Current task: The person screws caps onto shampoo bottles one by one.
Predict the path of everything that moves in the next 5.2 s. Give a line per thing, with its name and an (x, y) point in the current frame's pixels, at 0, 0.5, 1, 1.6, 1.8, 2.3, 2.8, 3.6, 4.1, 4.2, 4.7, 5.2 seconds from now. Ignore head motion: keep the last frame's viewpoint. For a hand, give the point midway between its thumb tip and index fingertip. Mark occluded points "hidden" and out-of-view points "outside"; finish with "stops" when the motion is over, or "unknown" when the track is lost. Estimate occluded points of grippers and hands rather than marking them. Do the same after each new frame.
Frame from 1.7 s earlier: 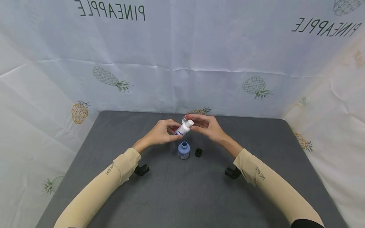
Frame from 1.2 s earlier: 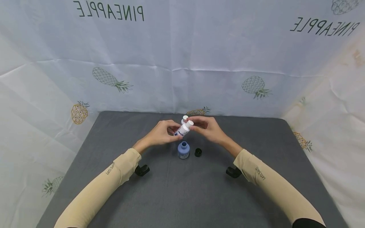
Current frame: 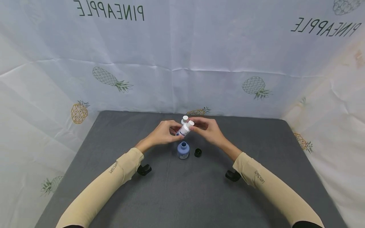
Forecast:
white bottle cap: (191, 124) (190, 123) (187, 123) (186, 128) stops
left hand: (183, 134) (184, 134) (184, 135) (184, 138) (184, 139) (183, 139) (176, 141) (182, 152) (184, 152) (184, 153) (184, 151) (183, 149)
right hand: (189, 125) (190, 126) (194, 128) (198, 131) (199, 132) (201, 133) (201, 136) (200, 150) (199, 151) (198, 151) (198, 152) (197, 154)

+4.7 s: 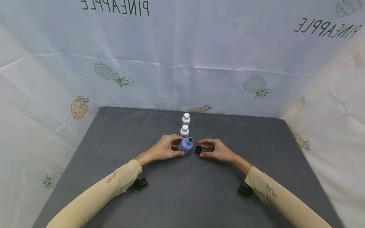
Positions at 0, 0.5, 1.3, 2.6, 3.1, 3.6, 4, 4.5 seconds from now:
black bottle cap: (198, 150) (198, 150) (201, 136) (195, 133) stops
right hand: (199, 150) (197, 152) (200, 139) (193, 134) (191, 135) (191, 136) (191, 135) (192, 133)

